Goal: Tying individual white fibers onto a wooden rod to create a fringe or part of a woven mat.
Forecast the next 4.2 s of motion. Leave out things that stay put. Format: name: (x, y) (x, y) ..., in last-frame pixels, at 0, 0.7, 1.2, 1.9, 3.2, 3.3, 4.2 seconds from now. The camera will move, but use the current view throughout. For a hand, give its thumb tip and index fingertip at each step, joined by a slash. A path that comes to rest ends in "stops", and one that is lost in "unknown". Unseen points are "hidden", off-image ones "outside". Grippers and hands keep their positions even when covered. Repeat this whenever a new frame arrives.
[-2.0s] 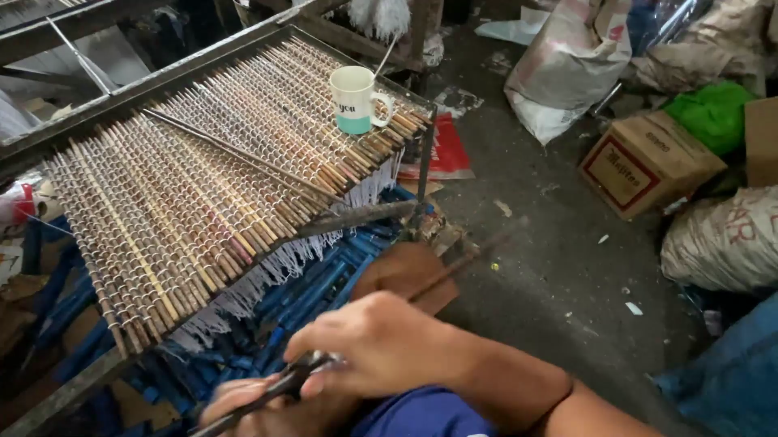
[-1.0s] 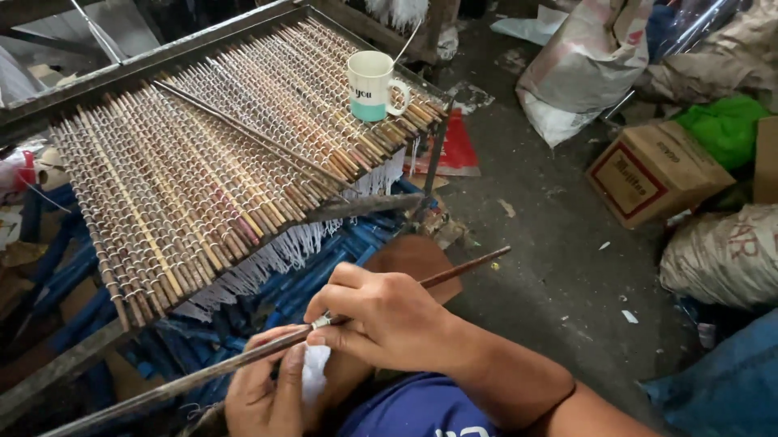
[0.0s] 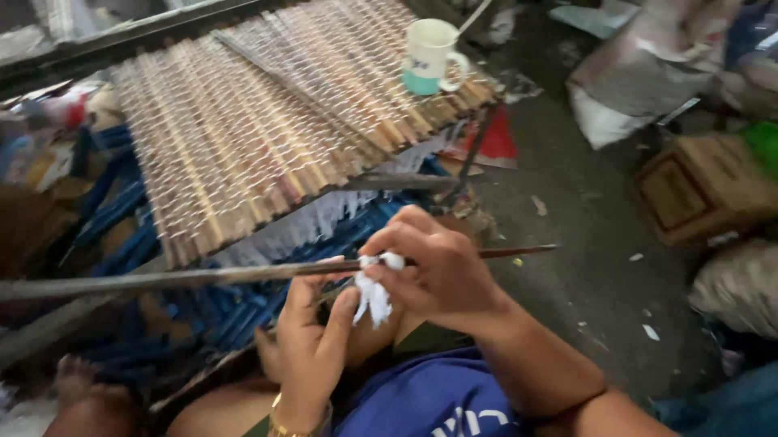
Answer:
long dark wooden rod: (298, 269) (313, 272) (315, 269) (310, 267) (309, 267) (309, 268) (307, 277)
left hand: (349, 292)/(340, 266) (338, 290)/(347, 283) (352, 289)/(355, 286) (343, 286)/(347, 286) (349, 292)/(350, 291) (348, 294)/(355, 285) (340, 297)/(339, 294)
right hand: (368, 262)/(367, 256) (360, 277)/(359, 259) (366, 261)/(352, 253) (361, 265)/(350, 253) (360, 271)/(355, 256) (351, 281)/(355, 259) (347, 285)/(354, 263)

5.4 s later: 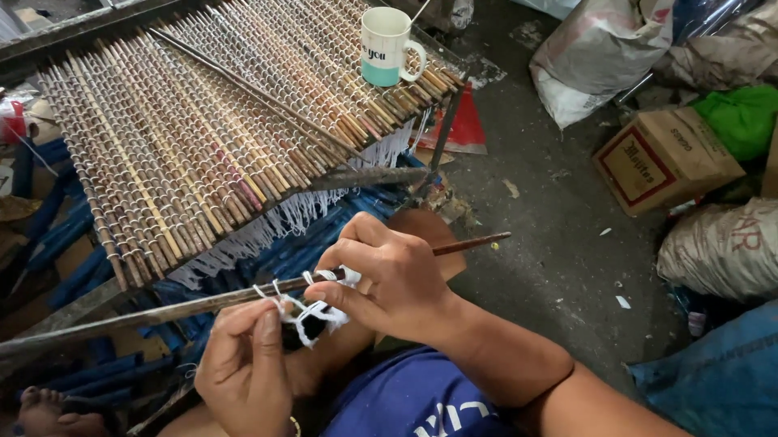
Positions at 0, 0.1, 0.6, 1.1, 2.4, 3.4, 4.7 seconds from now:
left hand: (268, 310)/(274, 305) (264, 315)/(265, 305) (305, 310)/(300, 308) (306, 301)/(286, 272) (252, 307)/(270, 308) (289, 305)/(297, 298) (308, 306)/(305, 302)
right hand: (312, 295)/(320, 271) (311, 294)/(321, 271) (310, 301)/(321, 276) (318, 285)/(318, 275) (305, 286)/(307, 270) (310, 283)/(317, 274) (305, 290)/(304, 278)

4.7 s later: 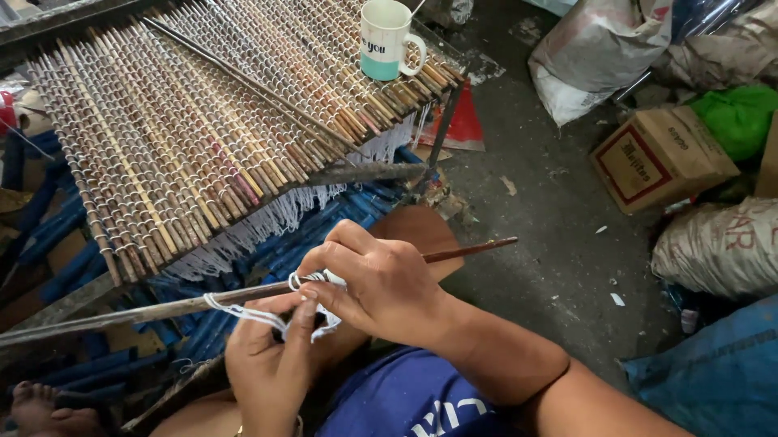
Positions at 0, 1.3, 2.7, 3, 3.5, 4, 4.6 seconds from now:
long dark wooden rod: (265, 291) (265, 292) (262, 304) (259, 303) (263, 305) (274, 294) (287, 287)
bunch of white fibers: (316, 313) (320, 319) (304, 319) (304, 320) (299, 322) (326, 320) (329, 331)
left hand: (308, 302)/(305, 298) (312, 307)/(313, 298) (267, 306)/(272, 302) (262, 307)/(257, 291) (243, 316)/(234, 302) (271, 311)/(276, 305) (231, 308)/(253, 290)
right hand: (307, 287)/(306, 274) (313, 287)/(311, 273) (322, 288)/(280, 280) (325, 279)/(275, 284) (316, 293)/(276, 270) (331, 289)/(313, 269) (336, 285)/(305, 268)

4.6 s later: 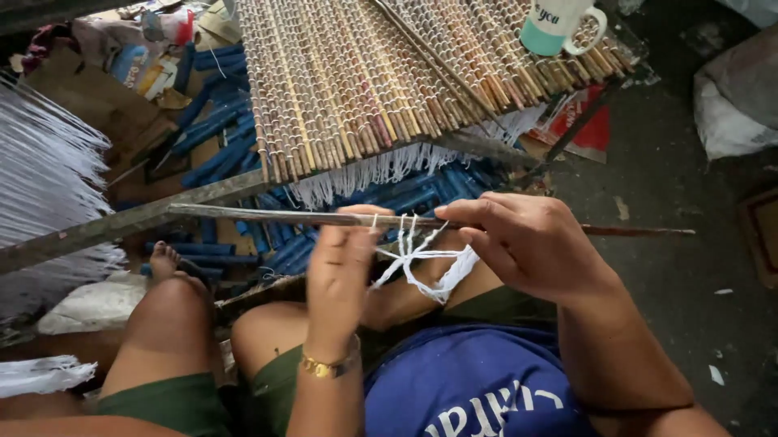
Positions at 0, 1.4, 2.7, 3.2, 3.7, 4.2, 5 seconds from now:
long dark wooden rod: (419, 222) (416, 196) (378, 214) (355, 208) (357, 205) (365, 205) (357, 208)
bunch of white fibers: (445, 274) (451, 236) (408, 236) (433, 245) (426, 237) (425, 251) (430, 243)
left hand: (367, 225)/(385, 216) (277, 219)/(293, 233) (384, 218)/(396, 198) (424, 232)/(429, 230) (406, 224)/(416, 211) (371, 231)/(403, 225) (421, 233)/(424, 231)
right hand: (465, 234)/(441, 210) (462, 201)/(459, 191) (463, 212)/(465, 202) (454, 215)/(458, 204) (442, 218)/(451, 201) (448, 217)/(461, 208) (444, 219)/(457, 211)

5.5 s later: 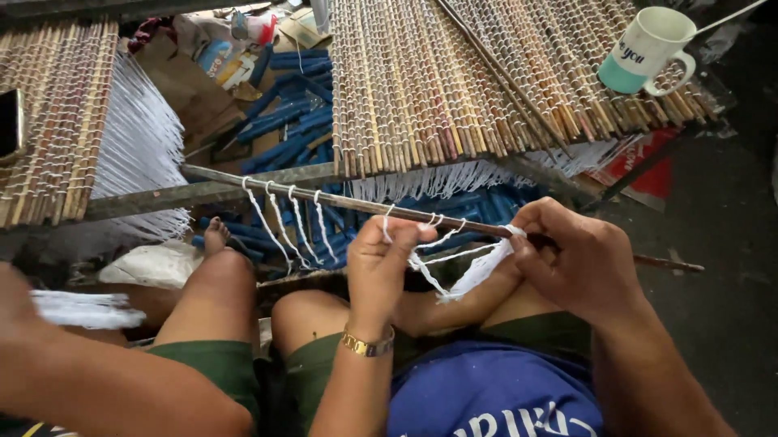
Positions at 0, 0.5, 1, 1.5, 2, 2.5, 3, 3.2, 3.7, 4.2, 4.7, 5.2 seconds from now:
long dark wooden rod: (432, 218) (424, 215) (411, 210) (442, 204) (456, 189) (504, 105) (461, 193) (437, 219) (372, 195) (360, 201) (348, 193) (355, 194)
bunch of white fibers: (484, 267) (481, 261) (481, 254) (478, 243) (495, 249) (569, 190) (509, 252) (498, 259) (502, 252) (505, 246) (494, 247) (495, 260)
left hand: (412, 225)/(419, 231) (404, 234)/(404, 241) (394, 221)/(406, 239) (351, 208)/(367, 226) (333, 211)/(366, 237) (343, 262)/(363, 271) (486, 240)/(497, 228) (492, 232)/(502, 225) (487, 245)/(493, 240) (492, 246)/(501, 241) (473, 240)/(477, 240) (485, 247)/(490, 241)
right hand: (522, 241)/(522, 227) (522, 236)/(520, 225) (499, 233)/(505, 225) (512, 217)/(526, 215) (531, 199)/(544, 188) (631, 133)/(644, 121) (545, 228)/(528, 204) (525, 247)/(523, 234) (537, 231)/(524, 226) (528, 233)/(513, 228) (516, 235)/(511, 222) (517, 234)/(510, 223)

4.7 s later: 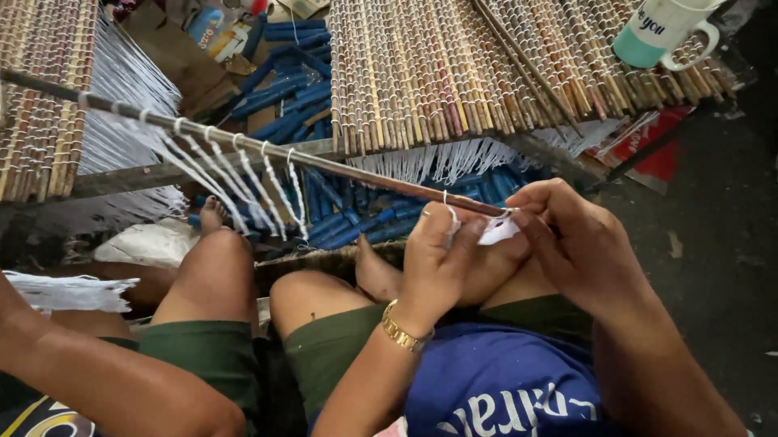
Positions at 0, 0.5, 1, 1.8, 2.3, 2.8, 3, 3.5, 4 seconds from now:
long dark wooden rod: (346, 171) (354, 173) (353, 172) (353, 166) (358, 181) (365, 186) (360, 184) (365, 181) (354, 178)
bunch of white fibers: (498, 229) (499, 243) (509, 229) (507, 240) (494, 233) (489, 244) (490, 242) (497, 249) (500, 239)
left hand: (477, 222)/(481, 222) (489, 229)/(495, 223) (498, 234)/(500, 232) (498, 233)/(501, 228) (453, 214)/(459, 214) (391, 202)/(403, 209) (451, 230)/(432, 216) (408, 205)/(416, 205) (435, 216)/(449, 223)
right hand: (522, 218)/(517, 204) (523, 216)/(516, 205) (535, 210)/(514, 206) (518, 223)/(518, 203) (518, 225)/(524, 201) (519, 221)/(528, 195) (520, 221)/(532, 196) (530, 220)/(542, 196) (523, 221)/(534, 200)

